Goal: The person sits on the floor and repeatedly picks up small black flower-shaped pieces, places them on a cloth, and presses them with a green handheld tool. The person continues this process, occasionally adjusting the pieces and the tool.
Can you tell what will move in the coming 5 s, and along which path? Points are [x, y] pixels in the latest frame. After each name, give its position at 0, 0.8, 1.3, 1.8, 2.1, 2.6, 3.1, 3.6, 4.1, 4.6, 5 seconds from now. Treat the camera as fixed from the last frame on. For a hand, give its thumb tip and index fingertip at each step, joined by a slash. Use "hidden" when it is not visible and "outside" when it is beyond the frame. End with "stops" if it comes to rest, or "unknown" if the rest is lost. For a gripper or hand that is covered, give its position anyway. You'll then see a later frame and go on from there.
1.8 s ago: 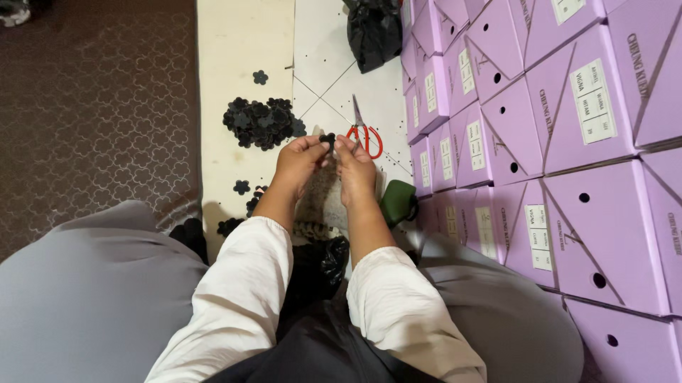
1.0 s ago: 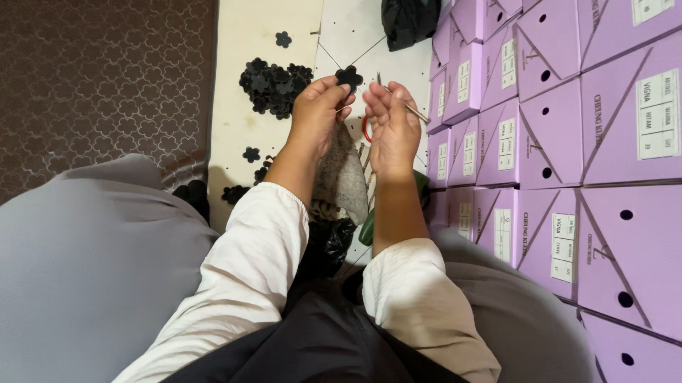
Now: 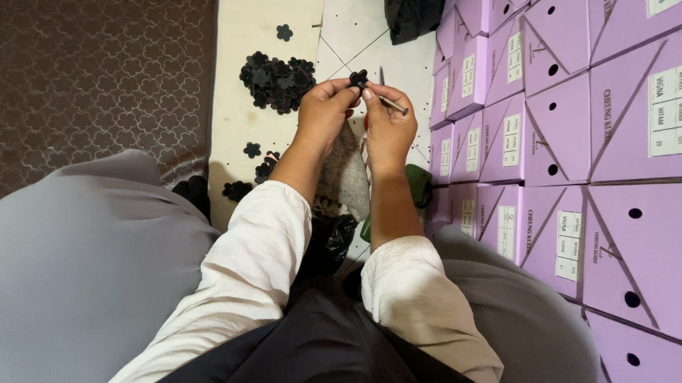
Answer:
black flower-shaped piece: [359, 79] [348, 108] [333, 166] [333, 165] [336, 165] [337, 166] [336, 166] [335, 164] stops
thin metal hole punch: [388, 102] [374, 124] [350, 175] [349, 173] stops
left hand: [357, 91]/[358, 85] [344, 111]/[346, 109] [333, 167]/[337, 167] [331, 166]/[328, 165] [332, 164]/[330, 165] [331, 170]/[330, 168] [330, 169]/[329, 165] [323, 170]/[309, 162] [329, 169]/[306, 167] [332, 163]/[309, 164] [332, 161]/[310, 156]
right hand: [370, 94]/[375, 89] [366, 116]/[374, 116] [342, 166]/[348, 167] [344, 166]/[347, 165] [347, 164]/[352, 165] [345, 164]/[351, 163] [346, 165]/[350, 164] [344, 167]/[350, 164] [351, 166]/[352, 166] stops

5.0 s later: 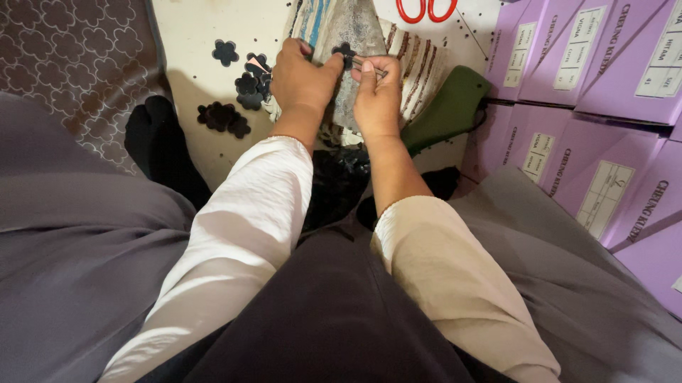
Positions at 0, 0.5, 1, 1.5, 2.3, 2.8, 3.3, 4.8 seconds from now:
thin metal hole punch: [368, 67] [365, 63] [363, 63] [368, 61] [368, 58] [372, 56] [364, 56] [362, 53]
left hand: [338, 56]/[305, 49] [326, 50]/[308, 55] [320, 57]/[312, 49] [334, 59]/[334, 44] [333, 50]/[328, 51] [329, 46]/[326, 49] [332, 46]/[324, 46] [331, 51]/[324, 36]

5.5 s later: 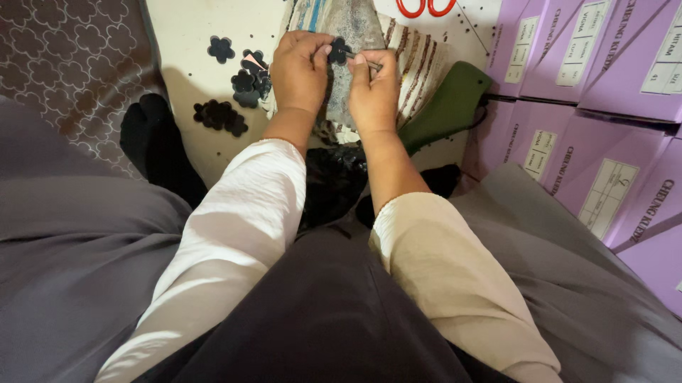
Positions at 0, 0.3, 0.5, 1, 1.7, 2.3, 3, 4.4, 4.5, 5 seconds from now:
thin metal hole punch: [363, 61] [363, 60] [363, 60] [363, 59] [361, 60] [361, 61] [351, 48] [348, 42] stops
left hand: [327, 47]/[328, 39] [333, 53]/[326, 40] [332, 53]/[326, 42] [337, 60]/[305, 35] [334, 53]/[303, 41] [335, 54]/[305, 43] [329, 63]/[308, 31] [348, 47]/[348, 37] stops
right hand: [357, 53]/[363, 54] [357, 54]/[362, 54] [357, 56]/[362, 55] [358, 57]/[364, 57] [359, 59]/[364, 58] [358, 59]/[364, 59] [348, 53]/[358, 47] [437, 101]/[487, 122] [431, 109]/[463, 138] [421, 100]/[422, 109]

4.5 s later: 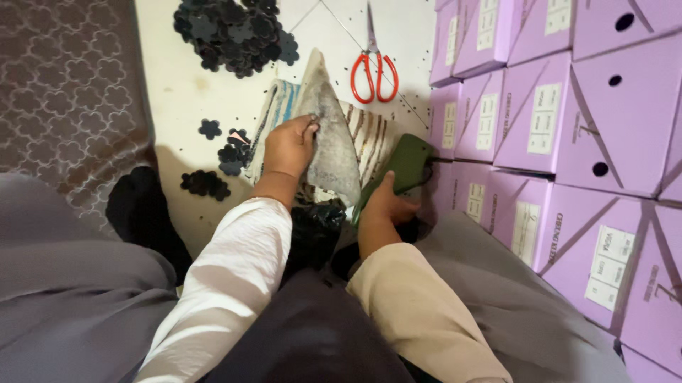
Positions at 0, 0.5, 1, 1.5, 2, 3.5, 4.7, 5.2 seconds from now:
green shoe-shaped hammering tool: [401, 170] [406, 165] [369, 40] [339, 77] [321, 110] [337, 99] [325, 121] [327, 125]
right hand: [385, 170]/[414, 193] [377, 164]/[378, 171] [337, 113]/[382, 78] [322, 136]/[364, 95] [321, 160]/[345, 116] [325, 146]/[357, 107] [326, 155]/[361, 122] [324, 171]/[346, 130]

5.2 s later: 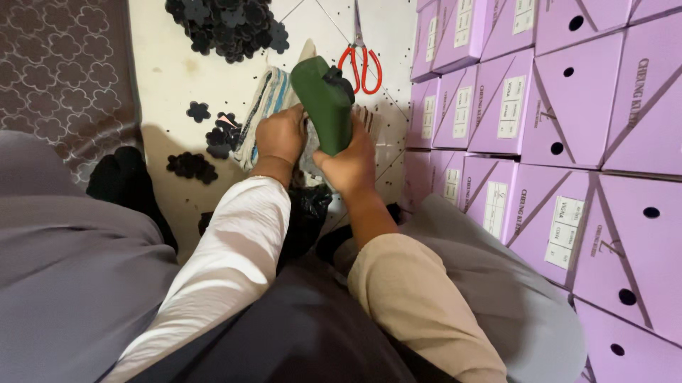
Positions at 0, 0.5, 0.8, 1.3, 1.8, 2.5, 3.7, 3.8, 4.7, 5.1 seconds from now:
black flower-shaped piece: hidden hidden hidden hidden hidden [314, 93] [289, 72] [284, 67] [240, 29] hidden
thin metal hole punch: hidden hidden [310, 109] [311, 110] [309, 113] hidden [316, 115] [319, 118] [336, 138] [343, 137]
green shoe-shaped hammering tool: [324, 106] [321, 106] [341, 74] [388, 121] [390, 161] stops
left hand: [301, 115]/[303, 112] [303, 115]/[308, 111] [304, 116]/[307, 114] [306, 118]/[306, 114] [307, 118]/[306, 111] [310, 102]/[299, 83] [291, 80]/[281, 73] [289, 75]/[273, 64] [246, 38]/[233, 25] [179, 128]/[167, 118]
right hand: [319, 151]/[340, 114] [324, 142]/[347, 107] [321, 124]/[359, 94] [353, 141]/[385, 136] [386, 151]/[416, 153] [332, 100]/[334, 92] [316, 99]/[306, 113] [320, 100]/[310, 111] [332, 133]/[330, 134] [338, 134]/[339, 131]

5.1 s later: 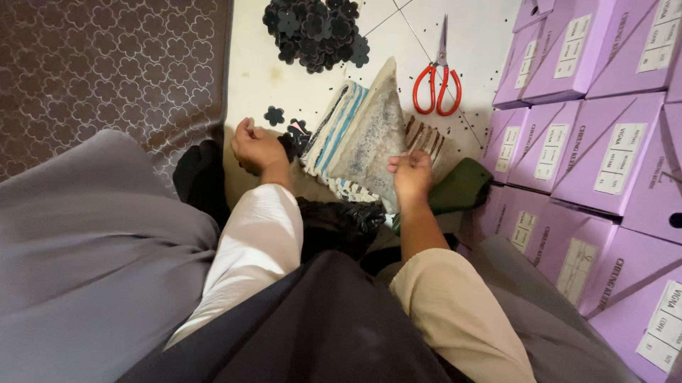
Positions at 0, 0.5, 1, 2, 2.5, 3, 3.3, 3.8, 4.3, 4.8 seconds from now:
black flower-shaped piece: [274, 116] [325, 122] [377, 128] [375, 150] [376, 150] [376, 151] [376, 150] [375, 149] [375, 149] hidden
thin metal hole punch: [408, 155] [416, 164] [411, 146] [392, 152] [390, 154] [394, 156] [392, 157] [392, 155] stops
left hand: [254, 129]/[246, 118] [282, 114]/[273, 117] [376, 130]/[375, 119] [371, 149]/[350, 137] [372, 149]/[351, 138] [347, 132]/[338, 127] [370, 152]/[372, 140] [371, 151]/[362, 133] [370, 152]/[362, 134] [379, 156]/[388, 137]
right hand: [404, 151]/[405, 149] [415, 148]/[421, 147] [401, 134]/[419, 128] [391, 153]/[394, 150] [391, 155]/[392, 151] [388, 156]/[391, 152] [386, 157]/[390, 154] [389, 157]/[392, 154] [386, 158]/[391, 154] [382, 156]/[385, 149]

